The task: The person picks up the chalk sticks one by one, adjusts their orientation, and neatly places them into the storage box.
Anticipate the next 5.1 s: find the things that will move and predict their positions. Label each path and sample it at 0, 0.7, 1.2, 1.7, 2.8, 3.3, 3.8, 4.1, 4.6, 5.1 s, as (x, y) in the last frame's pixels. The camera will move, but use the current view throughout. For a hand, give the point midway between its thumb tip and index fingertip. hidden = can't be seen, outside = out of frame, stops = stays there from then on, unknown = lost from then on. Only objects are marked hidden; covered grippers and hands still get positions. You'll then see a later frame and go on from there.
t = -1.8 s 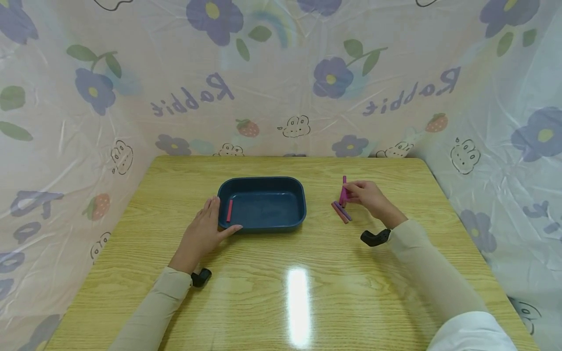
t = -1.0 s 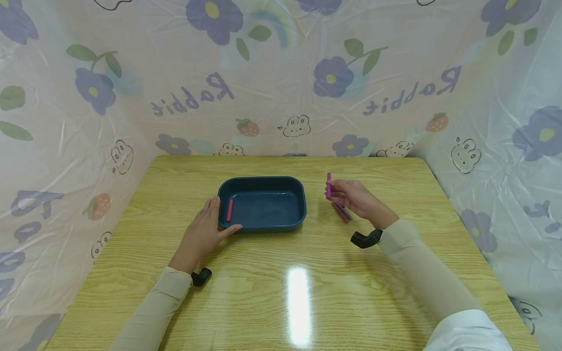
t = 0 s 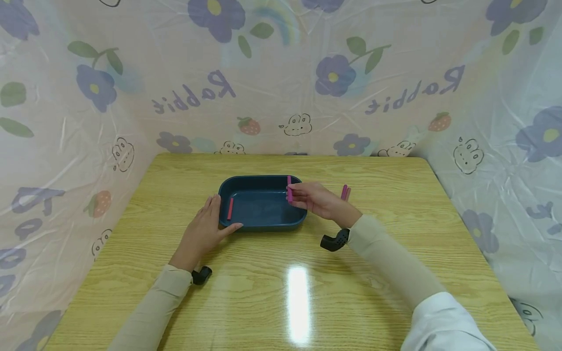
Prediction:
magenta chalk stick: (290, 188) (265, 195) (258, 197) (251, 202) (238, 209) (236, 209) stops
right hand: (292, 188) (267, 195) (259, 197) (251, 202) (238, 210) stops

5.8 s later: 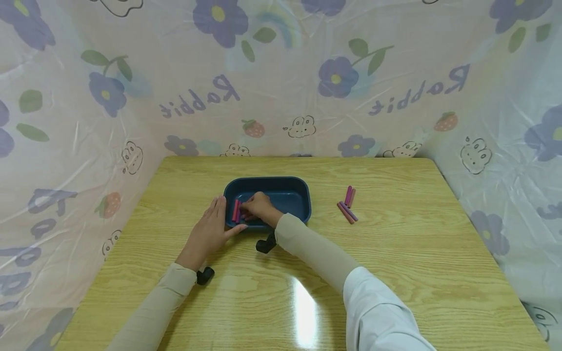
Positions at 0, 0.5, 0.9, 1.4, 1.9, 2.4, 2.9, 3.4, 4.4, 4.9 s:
right hand: (242, 208) (252, 203) (258, 198) (269, 195) (293, 191) (326, 187) (350, 186) (359, 192) (355, 202) (356, 203)

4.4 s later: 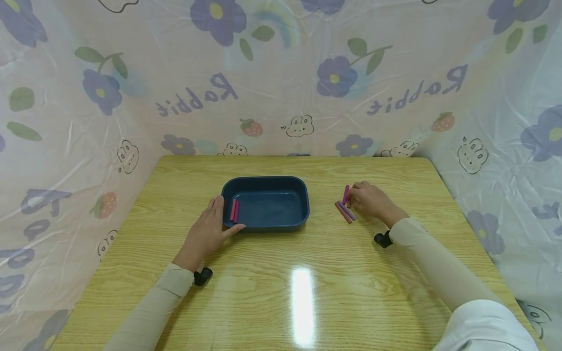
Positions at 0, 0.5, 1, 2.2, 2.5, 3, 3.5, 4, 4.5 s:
pink chalk stick: (350, 199) (349, 202) hidden (353, 207) (353, 206) (355, 203) (350, 198) (340, 196) (329, 198)

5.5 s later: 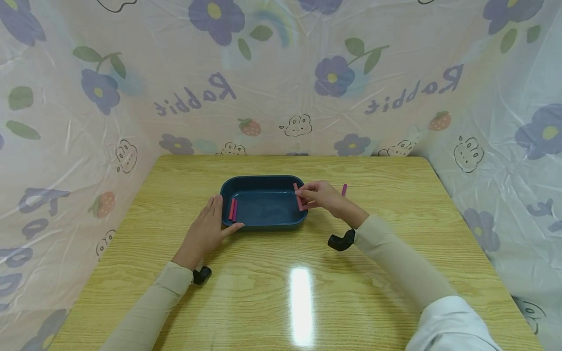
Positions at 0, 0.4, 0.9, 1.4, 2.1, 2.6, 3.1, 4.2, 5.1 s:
pink chalk stick: (298, 197) (289, 199) (277, 202) (266, 204) (250, 207) (244, 208) (239, 210) stops
right hand: (299, 195) (289, 197) (276, 200) (266, 202) (251, 206) (245, 207) (239, 209) stops

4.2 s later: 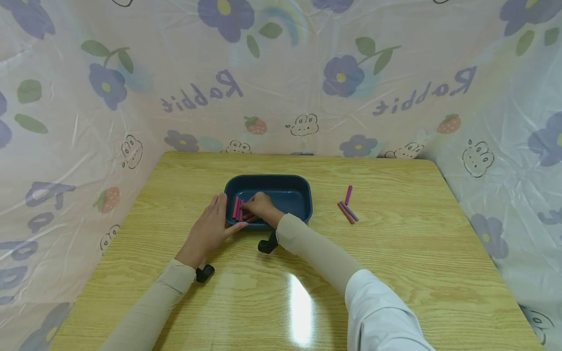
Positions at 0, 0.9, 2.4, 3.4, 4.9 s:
right hand: (242, 208) (243, 208) (247, 202) (291, 185) (353, 189)

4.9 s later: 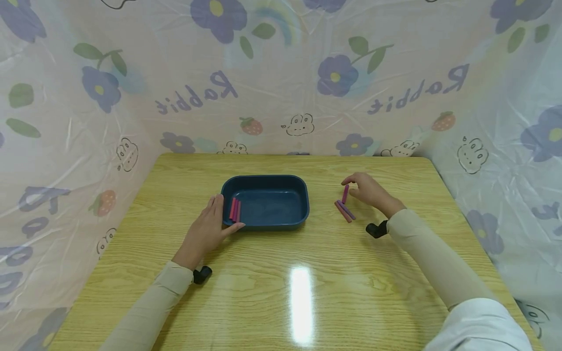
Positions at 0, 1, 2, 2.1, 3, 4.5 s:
right hand: (349, 188) (346, 197) stops

